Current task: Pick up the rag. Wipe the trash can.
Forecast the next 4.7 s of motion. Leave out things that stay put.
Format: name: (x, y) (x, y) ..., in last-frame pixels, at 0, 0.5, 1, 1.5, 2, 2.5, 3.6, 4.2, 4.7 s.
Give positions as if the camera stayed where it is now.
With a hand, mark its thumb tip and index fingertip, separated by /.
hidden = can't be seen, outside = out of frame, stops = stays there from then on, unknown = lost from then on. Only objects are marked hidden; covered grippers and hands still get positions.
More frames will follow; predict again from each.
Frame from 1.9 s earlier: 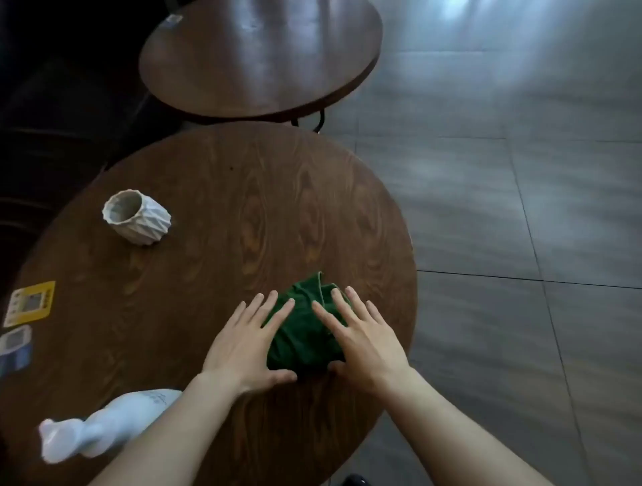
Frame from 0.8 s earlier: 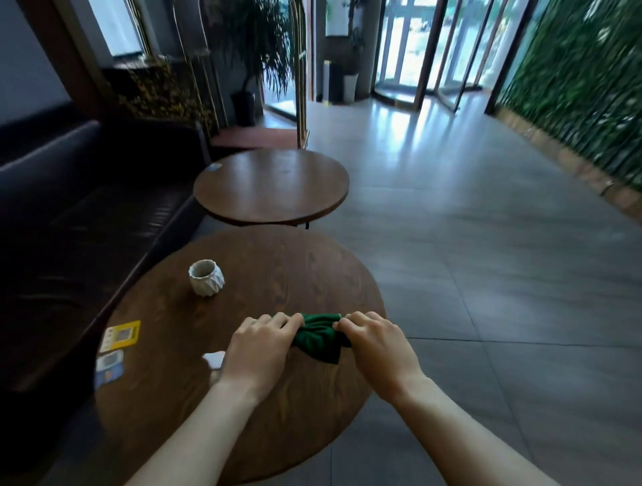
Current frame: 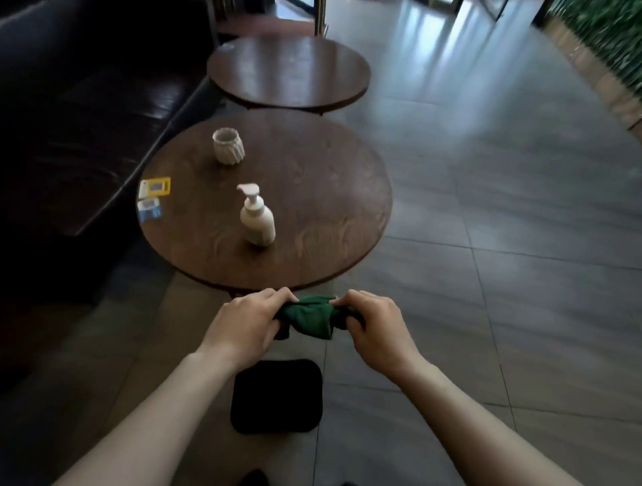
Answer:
green rag: (312, 317) (311, 362) (325, 325) (331, 320) (311, 336) (300, 353) (302, 367) (303, 357) (307, 341)
black trash can: (278, 396) (278, 396) (278, 396) (282, 367) (290, 347) (293, 341) stops
left hand: (281, 318)/(298, 299) (301, 369)/(303, 353) (283, 428)/(294, 395) (277, 364)/(278, 357) (288, 331)/(294, 318) (284, 322)/(293, 310) (285, 324)/(295, 313) stops
right hand: (354, 319)/(335, 307) (312, 352)/(311, 346) (327, 325)/(327, 313) (332, 322)/(334, 306) (309, 344)/(310, 330) (298, 374)/(295, 374) (309, 379)/(291, 375) (307, 367)/(293, 362) (308, 346)/(307, 330)

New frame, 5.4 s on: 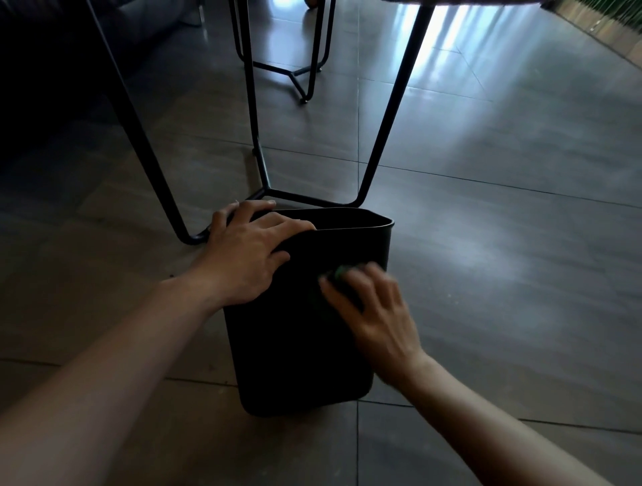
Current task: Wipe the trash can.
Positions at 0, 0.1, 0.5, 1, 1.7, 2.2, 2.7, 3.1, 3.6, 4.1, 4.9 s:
green rag: (343, 285) (340, 346) (352, 332) (446, 260) (404, 274) (297, 263) (294, 265) (301, 344) (295, 361) (292, 356) (287, 211)
black trash can: (304, 313) (305, 311) (308, 315) (292, 340) (306, 311) (281, 304) (271, 302) (274, 300) (275, 302) (275, 299) (268, 302)
left hand: (291, 247)/(314, 216) (290, 247)/(314, 218) (292, 252)/(316, 224) (240, 276)/(251, 269) (292, 248)/(304, 190) (257, 240)/(271, 185) (245, 240)/(260, 188) (245, 245)/(258, 188) (247, 247)/(261, 191) (246, 246)/(261, 190) (244, 242)/(259, 189)
right hand: (337, 307)/(327, 275) (339, 365)/(315, 352) (353, 352)/(342, 333) (421, 275)/(410, 218) (352, 224)/(370, 233) (276, 311)/(277, 271) (278, 308)/(267, 283) (284, 394)/(269, 393) (284, 399)/(263, 400) (284, 391)/(261, 392) (279, 244)/(284, 212)

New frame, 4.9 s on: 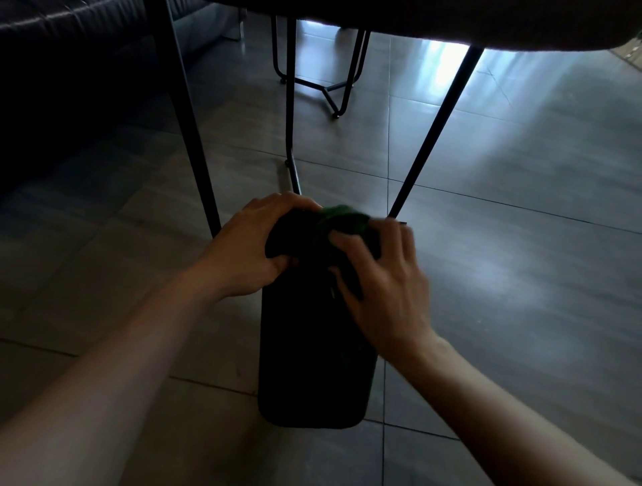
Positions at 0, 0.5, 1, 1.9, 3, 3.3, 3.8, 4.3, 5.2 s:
green rag: (343, 233) (339, 233) (340, 242) (365, 246) (502, 304) (452, 323) (485, 336) (431, 321) (380, 282)
black trash can: (319, 321) (316, 321) (317, 324) (320, 325) (305, 338) (301, 342) (334, 362) (336, 367) (329, 361)
left hand: (298, 259)/(318, 209) (297, 262)/(318, 211) (299, 264)/(318, 213) (297, 270)/(319, 216) (314, 269)/(285, 239) (279, 296)/(259, 264) (262, 267)/(263, 249) (321, 314)/(349, 253) (294, 296)/(322, 256)
right hand: (333, 264)/(341, 233) (330, 263)/(345, 231) (335, 263)/(354, 231) (364, 257)/(382, 235) (548, 257)/(493, 266) (411, 303)/(397, 267) (409, 275)/(409, 271) (382, 271)/(386, 255) (360, 313)/(361, 279)

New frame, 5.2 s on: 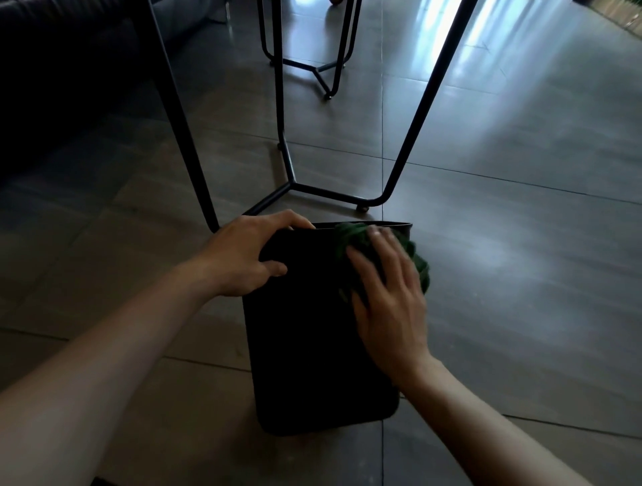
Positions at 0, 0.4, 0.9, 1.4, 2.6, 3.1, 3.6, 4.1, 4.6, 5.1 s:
green rag: (371, 251) (355, 292) (341, 296) (365, 262) (368, 351) (519, 302) (465, 325) (440, 289) (348, 273) (363, 324)
black trash can: (323, 329) (325, 324) (334, 323) (331, 322) (337, 321) (323, 334) (314, 345) (351, 340) (338, 332) (337, 324)
left hand: (285, 268)/(312, 227) (290, 270)/(320, 229) (291, 269)/(327, 228) (293, 269)/(324, 228) (293, 270)/(324, 231) (291, 254)/(294, 246) (256, 265)/(263, 255) (334, 240)/(353, 198) (312, 254)/(336, 198) (314, 252)/(334, 198)
right hand: (353, 282)/(352, 249) (342, 328)/(330, 304) (322, 339)/(305, 317) (344, 296)/(335, 272) (351, 392)/(337, 387) (497, 229)/(497, 249) (421, 294)/(413, 291) (370, 234)/(370, 231) (335, 275)/(356, 245) (341, 358)/(327, 345)

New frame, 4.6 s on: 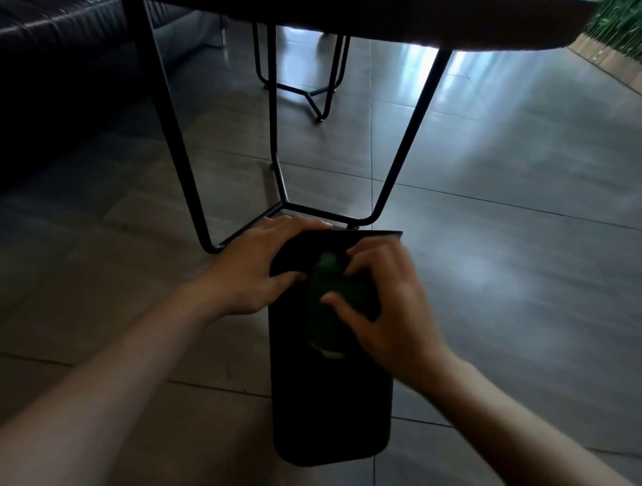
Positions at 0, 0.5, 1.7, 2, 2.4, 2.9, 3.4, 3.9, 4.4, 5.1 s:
green rag: (341, 296) (354, 344) (354, 260) (371, 402) (372, 390) (376, 383) (370, 367) (380, 338) (377, 330) (470, 307)
black trash can: (331, 353) (331, 343) (342, 349) (346, 347) (349, 344) (348, 347) (350, 347) (352, 343) (353, 341) (320, 351)
left hand: (306, 276)/(329, 224) (308, 274)/(328, 223) (317, 281)/(343, 236) (320, 288)/(346, 240) (318, 289)/(343, 240) (318, 293)/(343, 244) (318, 297)/(345, 251) (320, 292)/(346, 244) (321, 286)/(345, 239) (270, 285)/(292, 247)
right hand: (329, 298)/(349, 268) (334, 378)/(320, 365) (365, 279)/(357, 256) (343, 448)/(321, 426) (355, 422)/(333, 413) (368, 465)/(339, 467) (347, 412)/(330, 407) (354, 385)/(341, 377) (358, 378)/(343, 370) (464, 255)/(454, 271)

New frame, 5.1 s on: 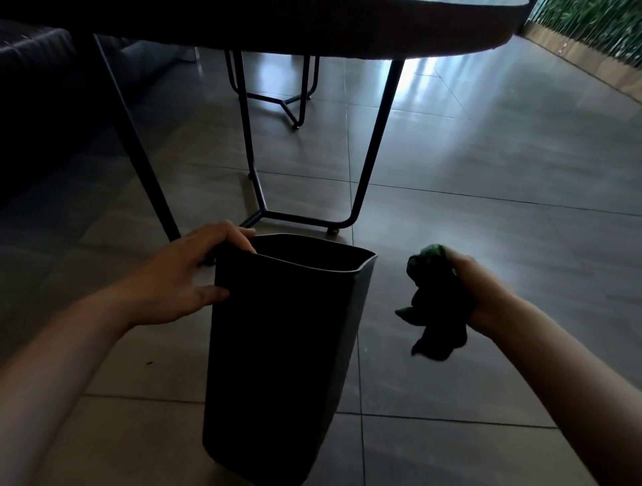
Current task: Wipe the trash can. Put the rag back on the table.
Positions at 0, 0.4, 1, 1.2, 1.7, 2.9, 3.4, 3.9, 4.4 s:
green rag: (437, 301) (395, 321) (405, 333) (427, 333) (432, 349) (439, 350) (443, 270) (429, 306) (416, 289)
black trash can: (284, 356) (269, 347) (289, 333) (311, 326) (316, 329) (311, 332) (316, 327) stops
left hand: (235, 296)/(252, 256) (206, 288)/(219, 250) (192, 243)/(229, 275) (223, 262)/(251, 290) (222, 277)/(240, 297) (225, 284)/(229, 295) (375, 276)/(360, 206) (407, 326)/(430, 261) (389, 297)/(408, 261)
right hand: (428, 250)/(421, 267) (370, 261)/(367, 283) (375, 281)/(374, 287) (396, 280)/(398, 283) (408, 289)/(403, 296) (417, 298)/(408, 305) (439, 268)/(449, 238) (409, 336)/(413, 279) (436, 306)/(427, 267)

